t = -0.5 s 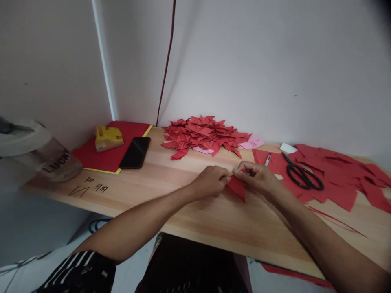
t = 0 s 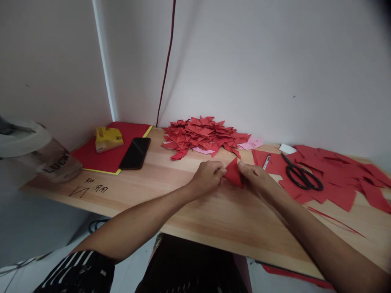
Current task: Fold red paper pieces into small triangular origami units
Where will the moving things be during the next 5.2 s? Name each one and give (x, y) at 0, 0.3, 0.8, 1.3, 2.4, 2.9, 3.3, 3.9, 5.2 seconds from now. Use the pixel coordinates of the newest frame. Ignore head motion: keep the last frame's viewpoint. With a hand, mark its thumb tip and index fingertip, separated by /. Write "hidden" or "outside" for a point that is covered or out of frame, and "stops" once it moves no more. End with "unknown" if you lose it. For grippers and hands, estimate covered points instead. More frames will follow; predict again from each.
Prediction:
folded red paper piece: (233, 173) (234, 167) (230, 164) (221, 157) (229, 167) (234, 173) (234, 168) (235, 170) (226, 184)
left hand: (225, 171)/(222, 181) (227, 170)/(226, 180) (225, 165)/(223, 176) (214, 157)/(213, 167) (225, 163)/(231, 166) (228, 167)/(233, 170) (227, 170)/(229, 175) (230, 176)/(224, 181) (224, 172)/(223, 177)
right hand: (235, 164)/(239, 180) (225, 172)/(231, 186) (228, 171)/(233, 181) (236, 168)/(237, 178) (231, 174)/(233, 170) (235, 172)/(235, 171) (232, 171)/(240, 179) (227, 174)/(232, 176) (228, 172)/(241, 183)

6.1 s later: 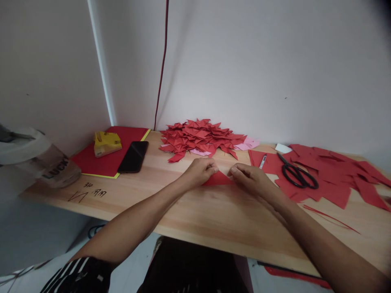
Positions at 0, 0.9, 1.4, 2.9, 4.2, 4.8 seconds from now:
folded red paper piece: (219, 179) (228, 180) (234, 175) (228, 183) (229, 183) (222, 173)
left hand: (216, 169)/(213, 174) (224, 173)/(220, 181) (224, 170)/(216, 180) (224, 171)/(220, 178) (226, 173)/(221, 180) (220, 164)/(212, 172)
right hand: (230, 170)/(233, 180) (230, 170)/(232, 178) (237, 164)/(240, 173) (230, 169)/(232, 178) (226, 169)/(239, 181) (226, 170)/(237, 182)

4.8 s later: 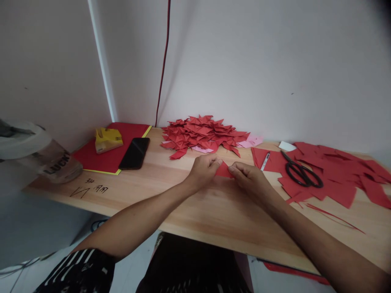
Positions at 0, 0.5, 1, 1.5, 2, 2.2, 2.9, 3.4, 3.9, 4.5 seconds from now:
folded red paper piece: (224, 171) (231, 181) (230, 181) (232, 178) (236, 172) (237, 172) (233, 176) (235, 174) (230, 182) (219, 169)
left hand: (222, 161)/(214, 169) (229, 170)/(219, 176) (230, 169)/(224, 174) (228, 170)/(222, 179) (225, 169)/(221, 177) (227, 170)/(222, 177) (227, 170)/(223, 178) (226, 171)/(219, 179) (228, 171)/(228, 176) (221, 158)/(210, 165)
right hand: (229, 167)/(239, 179) (232, 165)/(236, 176) (229, 166)/(236, 178) (233, 165)/(238, 176) (239, 161)/(244, 173) (238, 161)/(245, 173) (233, 165)/(238, 176) (237, 162)/(245, 174) (227, 168)/(240, 180) (232, 165)/(241, 179)

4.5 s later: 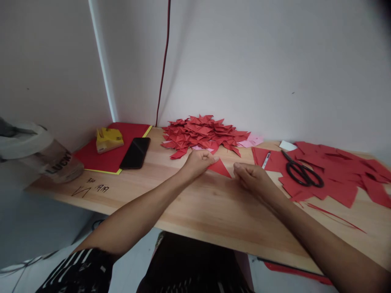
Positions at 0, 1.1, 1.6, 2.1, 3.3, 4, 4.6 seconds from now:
folded red paper piece: (219, 168) (225, 173) (224, 170) (223, 168) (225, 176) (222, 167) (220, 164)
left hand: (221, 158)/(211, 164) (230, 160)/(224, 171) (227, 158)/(232, 165) (224, 155)/(224, 166) (231, 162)/(219, 174) (223, 169)/(222, 173) (223, 166)/(226, 166)
right hand: (232, 164)/(242, 179) (231, 167)/(224, 163) (230, 169)/(222, 160) (230, 170)/(220, 158) (227, 169)/(227, 167) (232, 169)/(227, 164) (226, 172)/(223, 171)

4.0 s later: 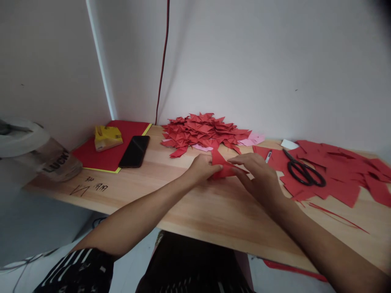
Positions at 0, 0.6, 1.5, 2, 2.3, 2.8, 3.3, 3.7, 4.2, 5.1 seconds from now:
folded red paper piece: (222, 166) (221, 163) (221, 163) (224, 164) (224, 164) (223, 164) (224, 167) (220, 177) (227, 176) (231, 176)
left hand: (223, 168)/(222, 171) (224, 165)/(226, 165) (224, 163)/(228, 159) (225, 163)/(227, 161) (226, 164)/(227, 164) (228, 167)/(229, 166) (228, 169)/(222, 167) (216, 159)/(216, 157) (224, 182)/(222, 185) (224, 189)/(225, 186)
right hand: (232, 168)/(228, 163) (227, 171)/(223, 170) (230, 165)/(232, 168) (230, 165)/(233, 170) (231, 165)/(234, 171) (229, 165)/(233, 171) (231, 165)/(231, 169) (228, 173)/(229, 179) (228, 171)/(232, 176) (227, 198)/(224, 178)

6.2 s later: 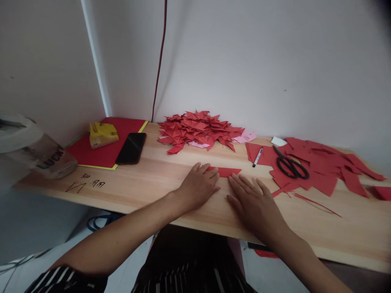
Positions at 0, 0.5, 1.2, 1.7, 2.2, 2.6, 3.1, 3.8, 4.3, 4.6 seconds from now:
left hand: (219, 188)/(218, 176) (217, 186)/(218, 176) (219, 186)/(217, 181) (217, 185)/(215, 182) (214, 183)/(213, 182) stops
right hand: (230, 193)/(228, 179) (220, 195)/(222, 177) (221, 181)/(221, 170) (223, 189)/(224, 175) (229, 189)/(230, 179) (215, 194)/(215, 176) (222, 191)/(224, 177) (230, 189)/(232, 178) (215, 190)/(216, 175) (228, 188)/(229, 177)

